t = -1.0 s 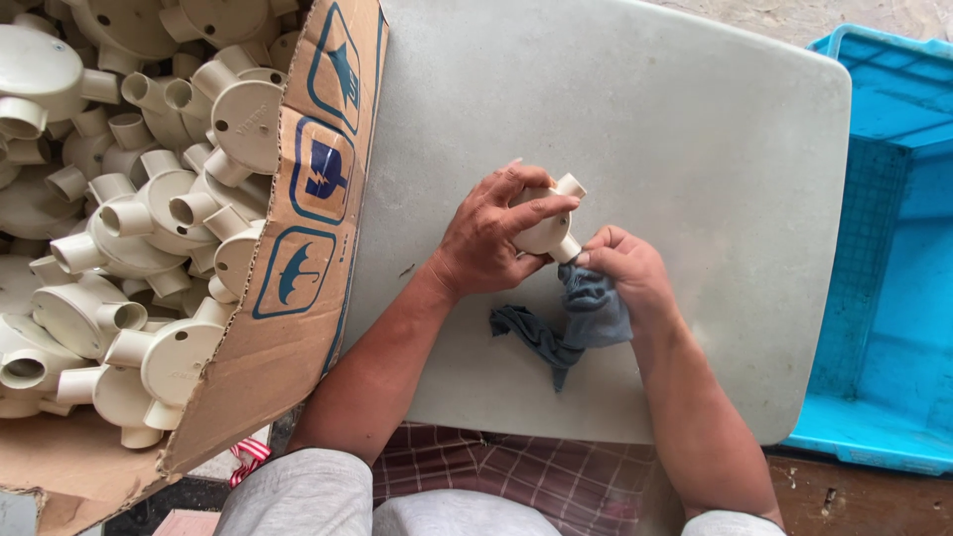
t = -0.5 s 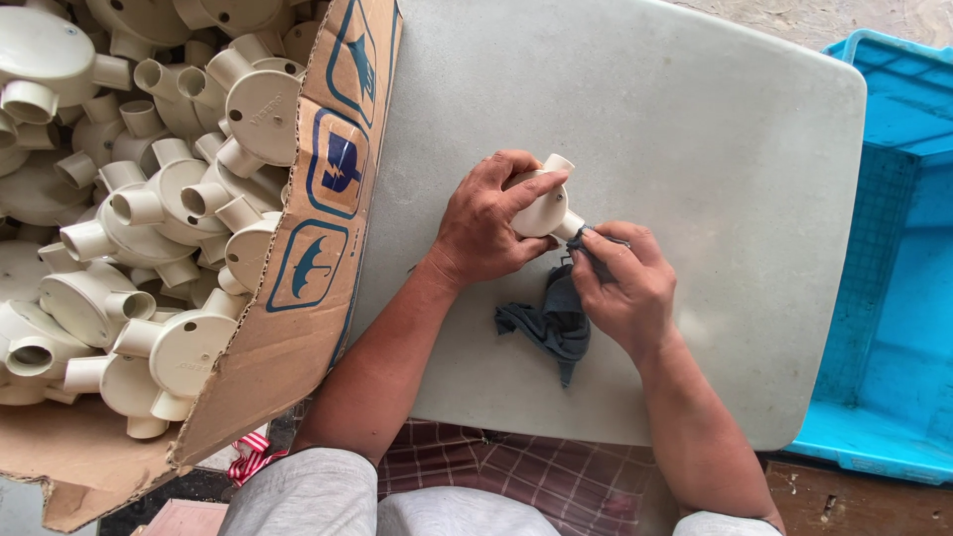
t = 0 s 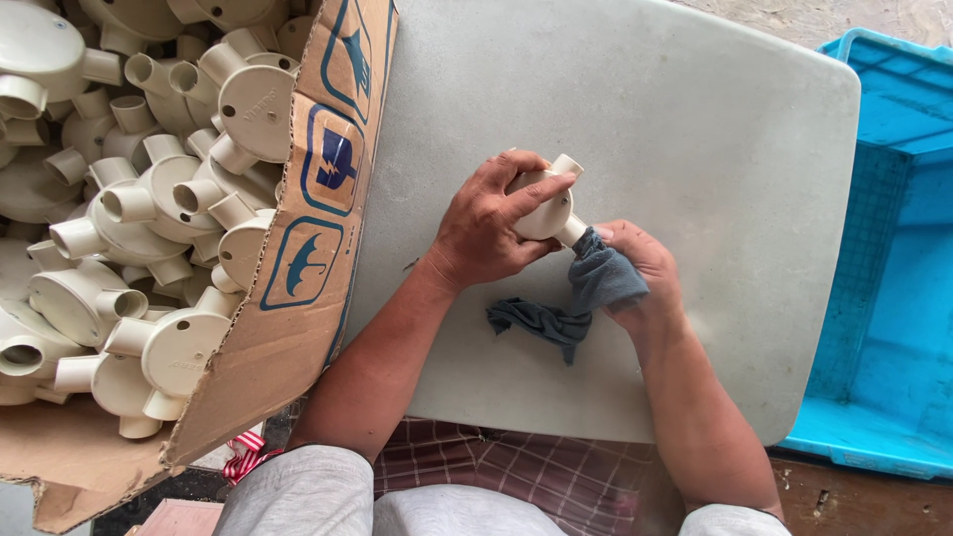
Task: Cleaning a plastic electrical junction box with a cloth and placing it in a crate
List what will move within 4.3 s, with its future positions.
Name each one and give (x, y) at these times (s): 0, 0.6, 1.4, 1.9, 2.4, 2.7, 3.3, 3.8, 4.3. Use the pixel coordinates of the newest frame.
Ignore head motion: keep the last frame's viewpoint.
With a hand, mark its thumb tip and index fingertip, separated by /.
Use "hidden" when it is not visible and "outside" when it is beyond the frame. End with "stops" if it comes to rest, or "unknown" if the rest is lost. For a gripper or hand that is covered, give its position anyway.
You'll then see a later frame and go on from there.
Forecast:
white plastic junction box: (543, 207) (527, 197) (564, 232) (569, 211) (578, 204) (618, 211) (728, 268) (868, 303) outside
left hand: (560, 244)/(572, 181) (554, 240)/(551, 161) (556, 262)/(598, 191) (547, 246)/(556, 175) (557, 258)/(564, 163) (597, 273)/(600, 173) (690, 330)/(705, 224) (808, 355)/(857, 256) (939, 378)/outside
right hand: (604, 242)/(599, 242) (631, 227)/(624, 207) (560, 288)/(615, 199) (560, 267)/(614, 205) (563, 258)/(615, 195) (601, 279)/(658, 205) (696, 338)/(777, 264) (811, 367)/(924, 308) (907, 393)/outside

